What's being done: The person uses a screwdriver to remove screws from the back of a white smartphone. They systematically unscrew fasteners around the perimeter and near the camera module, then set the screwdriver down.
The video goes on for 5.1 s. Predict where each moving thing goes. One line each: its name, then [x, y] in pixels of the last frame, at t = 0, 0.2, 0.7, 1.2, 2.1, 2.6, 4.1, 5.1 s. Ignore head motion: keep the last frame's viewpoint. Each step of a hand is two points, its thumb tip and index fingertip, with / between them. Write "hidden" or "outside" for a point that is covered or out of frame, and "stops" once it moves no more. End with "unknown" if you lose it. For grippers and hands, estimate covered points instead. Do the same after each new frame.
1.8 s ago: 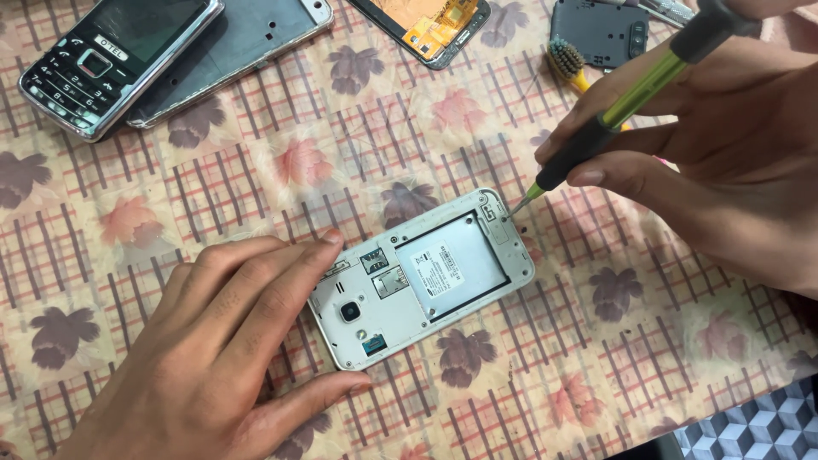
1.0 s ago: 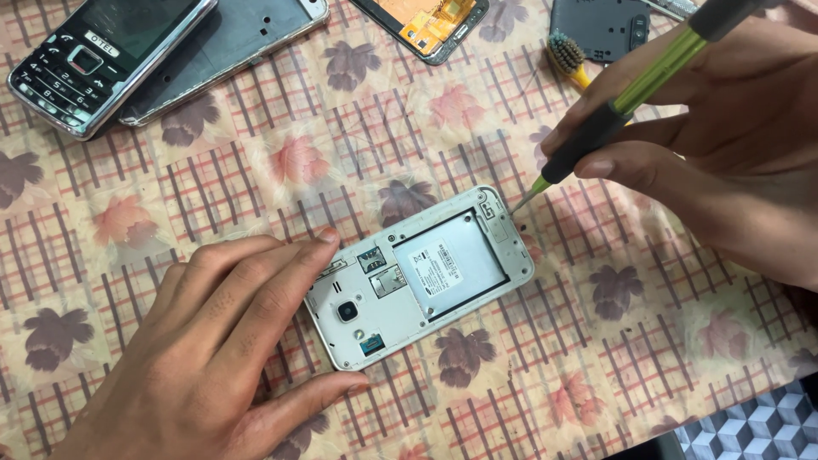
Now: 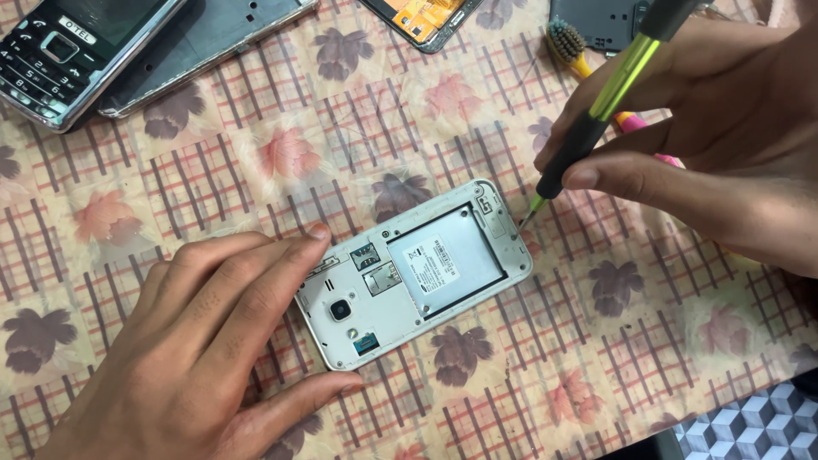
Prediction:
green and black precision screwdriver: [606, 102] [606, 100] [617, 110] [612, 107] [594, 218] [565, 226] [245, 383] [119, 371]
left hand: [344, 402]/[303, 249] [343, 401]/[303, 247] [342, 403]/[305, 248] [343, 401]/[305, 249] [341, 404]/[310, 253] [345, 404]/[308, 244] outside/[215, 263] outside/[227, 277]
right hand: [577, 157]/[570, 123] [574, 161]/[568, 127] [592, 162]/[577, 130] [598, 163]/[582, 97] [580, 287]/[548, 197] [573, 295]/[527, 261] unknown

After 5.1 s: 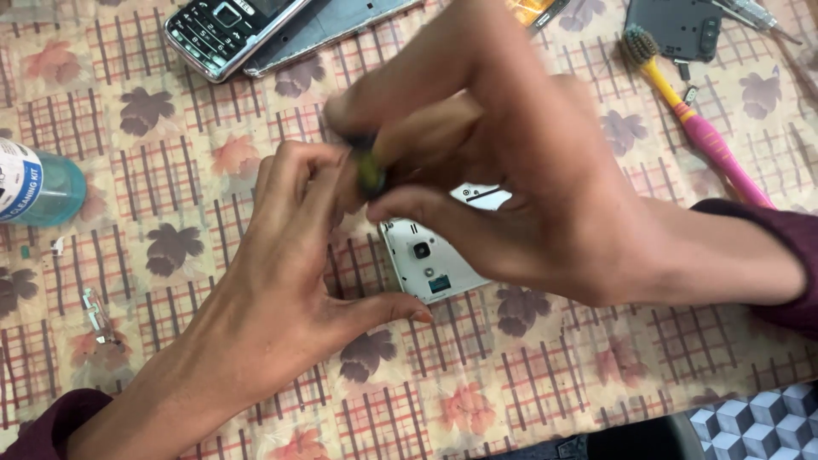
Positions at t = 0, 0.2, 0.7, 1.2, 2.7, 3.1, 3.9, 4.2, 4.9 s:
green and black precision screwdriver: [369, 170] [365, 169] [366, 152] [361, 199] [358, 152] [366, 131] [377, 128] [373, 132] [367, 135]
left hand: [426, 326]/[383, 163] [417, 327]/[373, 209] [418, 330]/[392, 183] [419, 327]/[392, 206] [416, 316]/[390, 183] [421, 319]/[387, 204] stops
right hand: [408, 203]/[416, 97] [416, 220]/[422, 122] [390, 194]/[363, 65] [331, 216]/[294, 85] [394, 191]/[362, 83] [392, 195]/[391, 58] [391, 186]/[399, 53] [387, 183]/[397, 61] [369, 175]/[367, 46]

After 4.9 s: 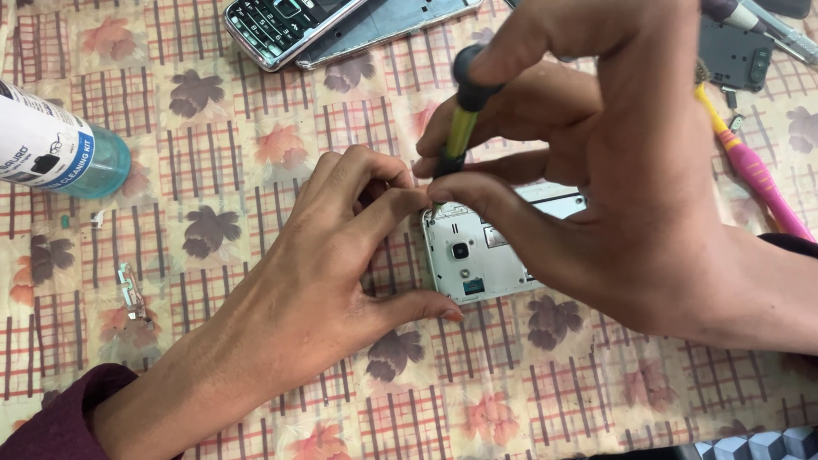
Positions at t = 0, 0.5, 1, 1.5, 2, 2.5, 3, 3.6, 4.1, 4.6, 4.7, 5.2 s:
green and black precision screwdriver: [458, 135] [425, 144] [460, 153] [467, 140] [466, 136] [476, 128] [747, 134] [813, 202] [801, 211] [796, 215] [793, 219] [781, 236]
left hand: [456, 336]/[434, 213] [453, 329]/[426, 222] [456, 322]/[445, 196] [451, 324]/[438, 201] [450, 322]/[433, 200] [449, 323]/[437, 205] [443, 324]/[433, 214] [465, 323]/[454, 214] stops
right hand: [442, 178]/[491, 43] [467, 199]/[477, 93] [447, 180]/[462, 72] [502, 174]/[502, 79] [491, 167]/[509, 79] [480, 149]/[468, 27] [722, 167]/[710, 161] [741, 261]/[719, 215] [759, 239]/[759, 195] [752, 248]/[752, 203] [744, 253]/[741, 205] [748, 274]/[743, 235]

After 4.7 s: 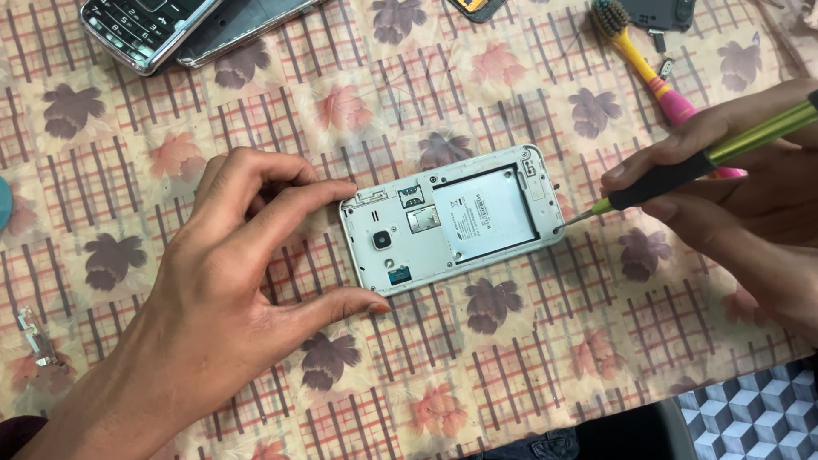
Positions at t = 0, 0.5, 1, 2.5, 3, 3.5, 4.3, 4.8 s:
green and black precision screwdriver: [703, 160] [698, 179] [679, 206] [655, 277] [651, 263] [663, 246] [690, 212] [697, 221]
left hand: [373, 318]/[351, 206] [371, 319]/[349, 207] [372, 323]/[345, 209] [377, 343]/[348, 224] [369, 355]/[343, 237] [368, 348]/[342, 226] stops
right hand: [661, 202]/[653, 152] [672, 223]/[662, 183] [671, 244]/[670, 194] [599, 282]/[632, 236] [620, 306]/[699, 247] [580, 266]/outside [616, 254]/[748, 154] [670, 273]/[800, 209]

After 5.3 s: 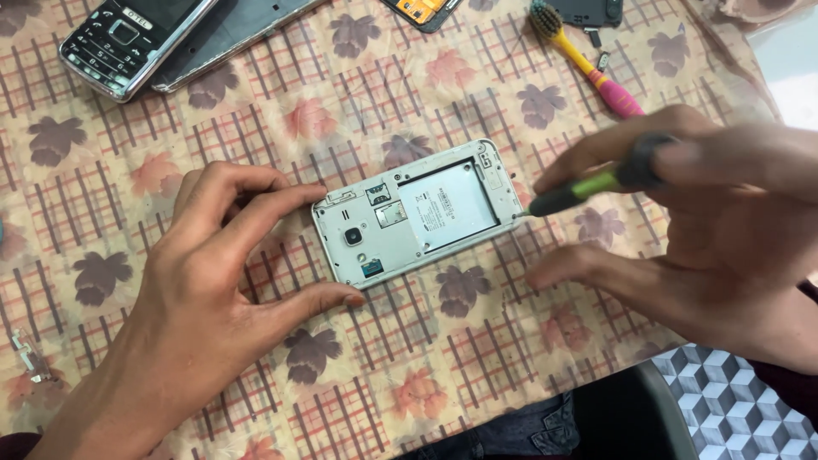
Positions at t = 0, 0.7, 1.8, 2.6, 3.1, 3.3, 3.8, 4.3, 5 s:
green and black precision screwdriver: [589, 188] [582, 154] [603, 170] [581, 180] [569, 161] [570, 180] [584, 174] [620, 113] [595, 108]
right hand: [556, 251]/[623, 147] [597, 188]/[590, 116] [575, 213]/[555, 189] [567, 221]/[592, 148] [535, 184]/[576, 98] [542, 214]/[540, 193] [568, 200]/[578, 156] [576, 164]/[576, 134] [580, 158]/[609, 84]

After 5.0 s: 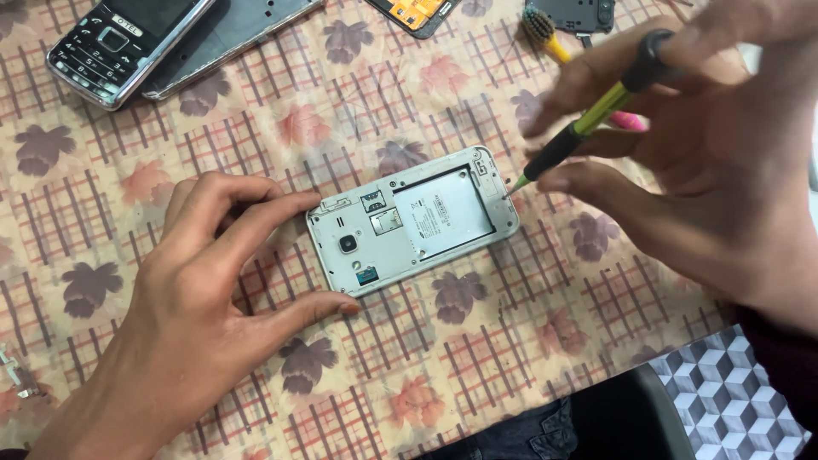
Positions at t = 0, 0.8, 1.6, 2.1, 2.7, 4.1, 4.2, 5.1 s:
green and black precision screwdriver: [593, 116] [548, 139] [430, 197] [418, 245] [412, 190] [430, 211] [419, 212] [430, 210]
left hand: [345, 321]/[312, 212] [343, 330]/[309, 215] [337, 321]/[300, 211] [336, 335]/[297, 231] [343, 310]/[313, 214] [349, 300]/[318, 210] stops
right hand: [578, 165]/[608, 92] [526, 190]/[518, 149] [443, 232]/[449, 121] [436, 281]/[427, 201] [419, 222]/[423, 128] [467, 212]/[469, 148] [456, 247]/[445, 176] [444, 228]/[417, 154]

